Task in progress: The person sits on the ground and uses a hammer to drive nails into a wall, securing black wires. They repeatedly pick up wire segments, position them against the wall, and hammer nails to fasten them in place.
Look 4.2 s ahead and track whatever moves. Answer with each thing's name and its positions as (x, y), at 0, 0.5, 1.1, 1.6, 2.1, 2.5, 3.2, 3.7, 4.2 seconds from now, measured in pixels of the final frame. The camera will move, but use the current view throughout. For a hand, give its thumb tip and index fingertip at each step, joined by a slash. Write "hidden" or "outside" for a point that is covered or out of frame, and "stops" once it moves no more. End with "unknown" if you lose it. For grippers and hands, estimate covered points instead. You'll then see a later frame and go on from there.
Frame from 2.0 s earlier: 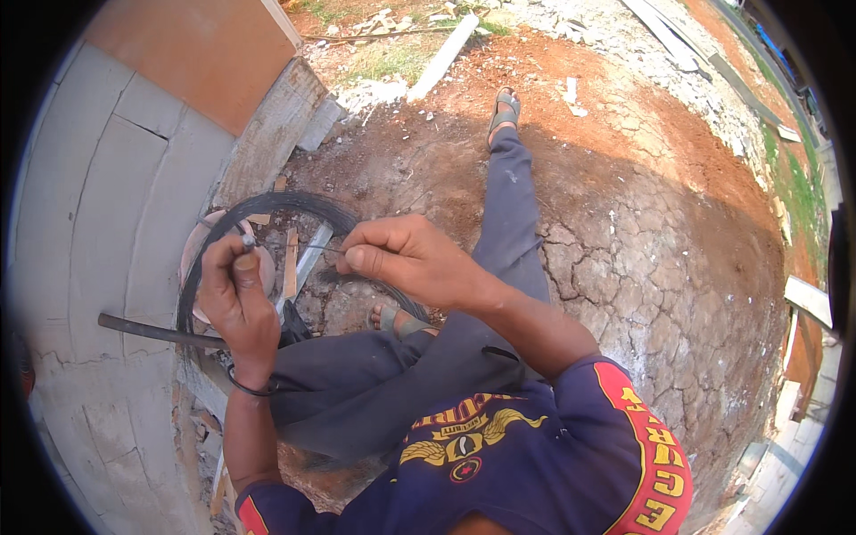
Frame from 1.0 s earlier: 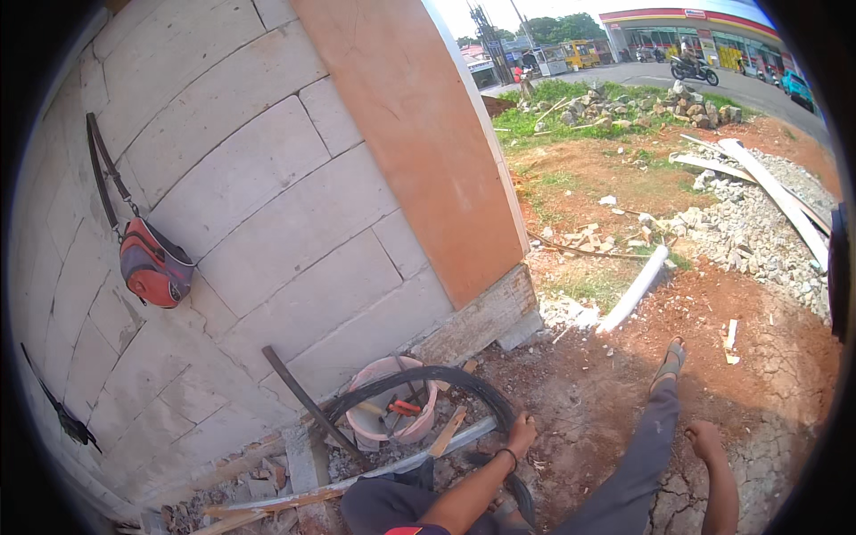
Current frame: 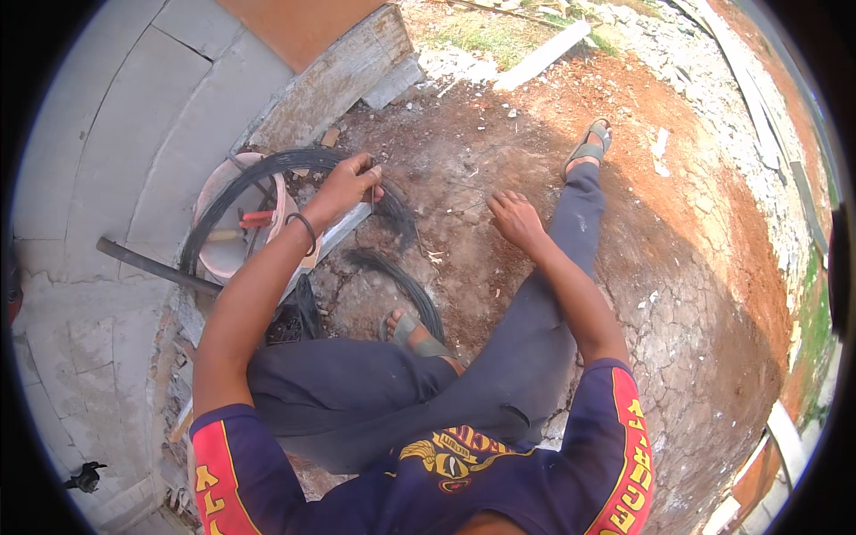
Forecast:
ribbed steel crowbar: (254, 237) (254, 237) (273, 260) (139, 148) outside hidden hidden hidden hidden
nail with black tie wire: (379, 187) (402, 210) (390, 257) (296, 286) (214, 116) hidden hidden hidden hidden
left hand: (381, 166)/(379, 175) (374, 195)/(377, 203) (335, 272)/(342, 262) (217, 273)/(216, 246) (160, 84)/(161, 71) unknown
right hand: (494, 219)/(490, 202) (437, 260)/(425, 256) (260, 260)/(275, 253) (137, 154)/(147, 177) outside unknown

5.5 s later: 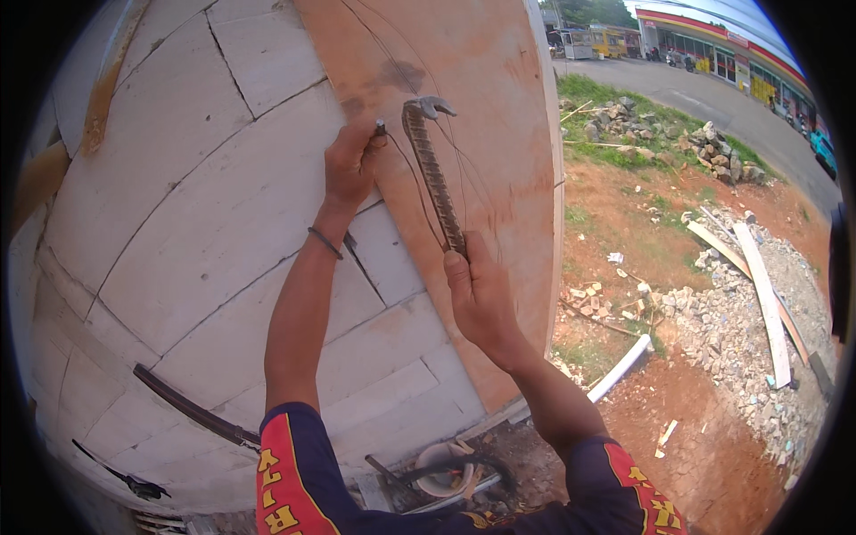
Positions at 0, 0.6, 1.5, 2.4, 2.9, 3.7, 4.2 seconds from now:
ribbed steel crowbar: (436, 187) (431, 180) (512, 183) (511, 205) (479, 186) (507, 176) (549, 149)
nail with black tie wire: (417, 187) (426, 200) (439, 208) (423, 211) stops
left hand: (380, 138)/(378, 128) (394, 141)/(395, 132) (398, 142)/(398, 133) (401, 124)/(401, 88) (399, 150)/(413, 115) (400, 141)/(405, 124) (392, 130)/(402, 87)
right hand: (449, 253)/(449, 255) (444, 242)/(450, 241) (501, 218)/(491, 233) (500, 255)/(491, 273) (480, 224)/(475, 242) (490, 195)/(486, 216) (498, 178)/(490, 208)

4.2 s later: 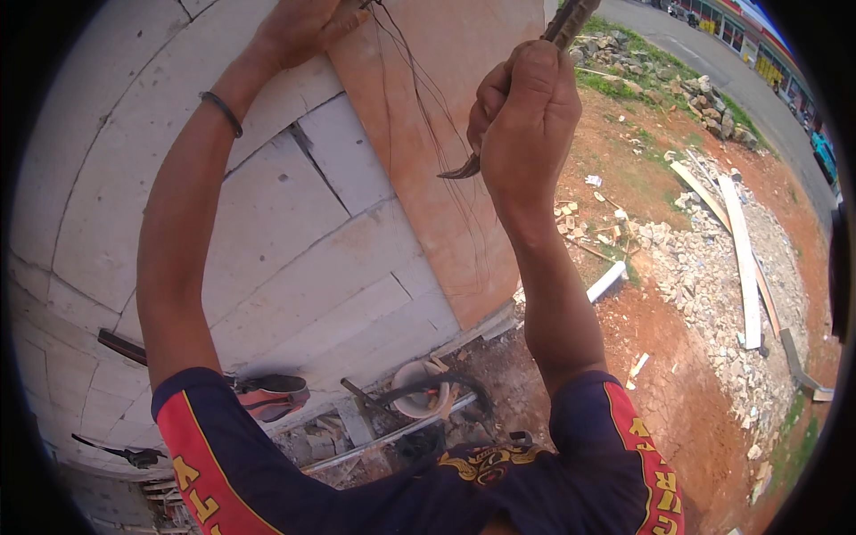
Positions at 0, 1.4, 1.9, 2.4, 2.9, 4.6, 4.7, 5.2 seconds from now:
ribbed steel crowbar: (562, 29) (438, 96) (527, 72) (609, 83) (565, 67) (448, 419) (438, 417) (420, 411)
wooden-handled hatchet: hidden hidden hidden (54, 202) (54, 202) (165, 432) (227, 435) (423, 439)
left hand: (357, 16)/outside outside outside outside outside (232, 395)/(228, 394) (288, 417)/(283, 418) (422, 435)/(418, 432)
right hand: (493, 54)/(480, 92) (431, 111)/(431, 137) (499, 117)/(482, 139) (516, 105)/(492, 125) (476, 92)/(463, 111) (456, 434)/(465, 435) (443, 428)/(451, 428) (439, 440)/(441, 435)

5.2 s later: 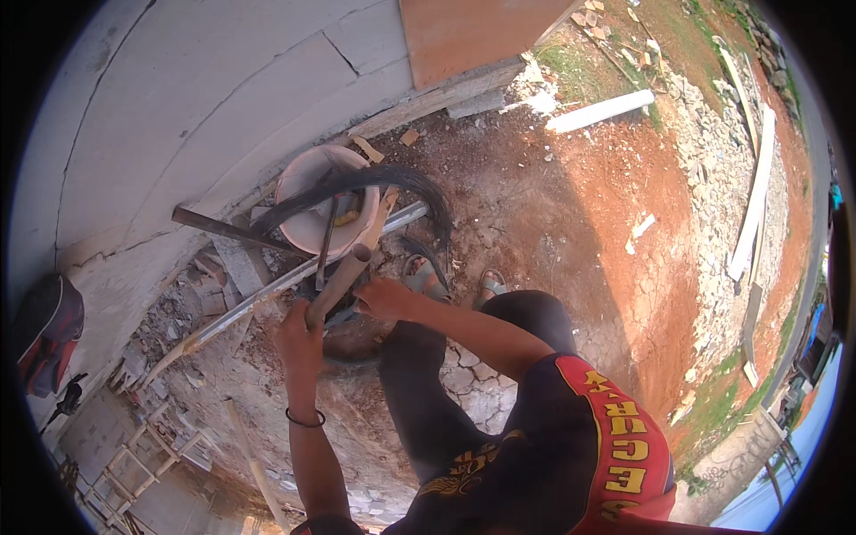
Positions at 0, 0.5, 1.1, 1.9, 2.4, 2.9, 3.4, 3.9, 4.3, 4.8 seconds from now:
wooden-handled hatchet: (334, 290) (526, 228) (598, 259) hidden hidden hidden hidden hidden hidden hidden
left hand: (319, 317)/(311, 312) (496, 234)/(505, 220) (511, 224)/(510, 227) unknown
right hand: (357, 311)/(361, 299) (540, 259)/(552, 252) (589, 266)/(589, 270) unknown

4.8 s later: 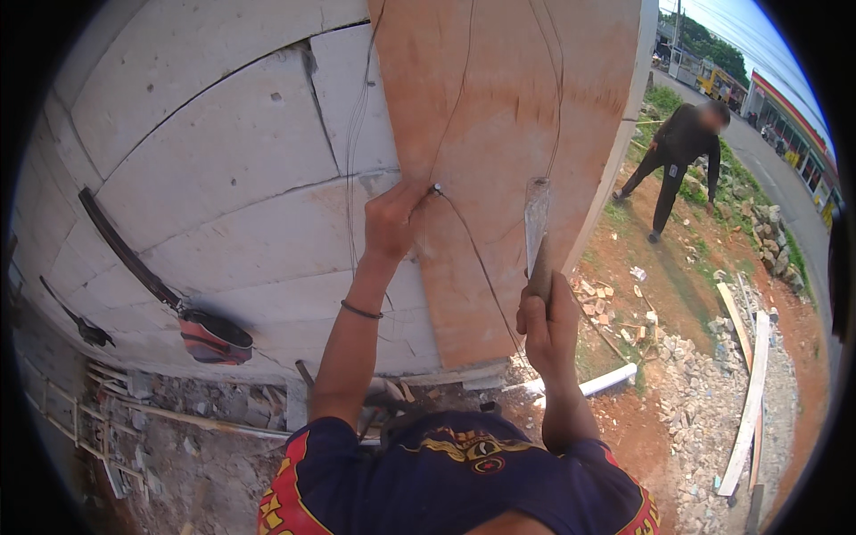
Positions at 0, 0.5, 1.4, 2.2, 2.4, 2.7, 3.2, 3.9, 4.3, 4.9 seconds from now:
wooden-handled hatchet: (539, 254) (488, 246) (511, 254) (485, 247) (572, 281) (547, 225) (623, 266) (474, 227) (473, 231) (628, 274)
nail with black tie wire: (468, 234) (445, 194) (465, 243) (452, 209) (475, 230) (476, 225) (476, 221) (450, 191) (447, 192) (479, 201)
left hand: (425, 196)/(426, 186) (428, 197)/(429, 186) (431, 220)/(435, 208) (437, 207)/(439, 195) (440, 199)/(439, 188) (441, 191)/(437, 180) (439, 192)/(435, 182) (534, 212)/(529, 219) (512, 200)/(527, 221) (539, 215)/(536, 229)
right hand: (532, 292)/(530, 274) (485, 298)/(496, 265) (501, 292)/(501, 275) (488, 291)/(496, 269) (518, 297)/(521, 272) (523, 277)/(531, 255) (542, 287)/(551, 256) (474, 281)/(489, 254) (484, 279)/(489, 266) (562, 314)/(552, 280)

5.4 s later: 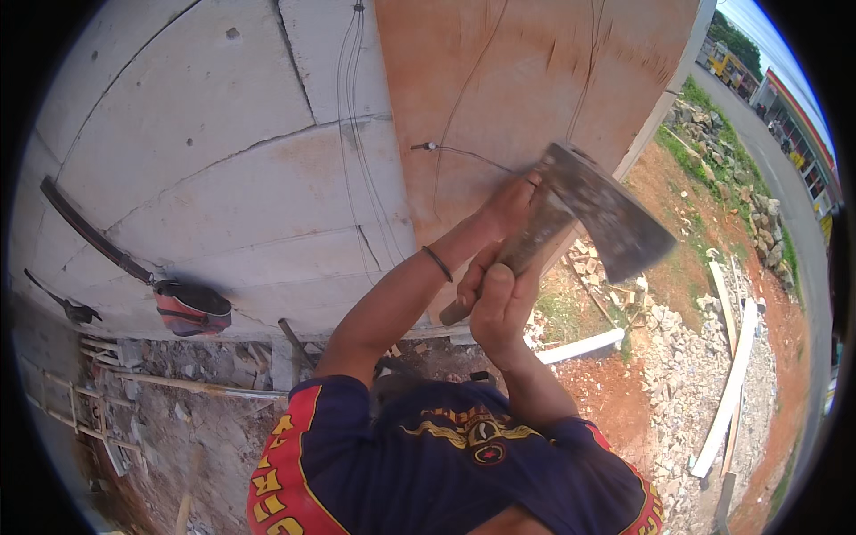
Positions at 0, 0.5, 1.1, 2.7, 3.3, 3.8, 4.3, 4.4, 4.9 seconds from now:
wooden-handled hatchet: (551, 225) (474, 190) (581, 254) (510, 449) (503, 409) (482, 392) (460, 376) (459, 372) (466, 357)
nail with black tie wire: (475, 156) (436, 150) (472, 158) hidden hidden hidden hidden hidden hidden
nail with black tie wire: hidden hidden hidden (462, 408) (496, 368) (483, 283) (468, 279) (454, 280) (443, 281)
left hand: (554, 183)/(549, 192) (549, 190)/(553, 193) (550, 195)/(550, 196) (460, 410)/(460, 407) (490, 370)/(491, 369) (459, 265)/(453, 260) (446, 243)/(438, 243) (444, 244)/(438, 242) (440, 248)/(442, 242)
right hand: (484, 276)/(491, 255) (471, 250)/(481, 238) (471, 259)/(480, 245) (492, 450)/(491, 450) (481, 411)/(484, 412) (464, 397)/(468, 397) (444, 386)/(451, 385) (444, 383)/(450, 381) (448, 371)/(455, 363)

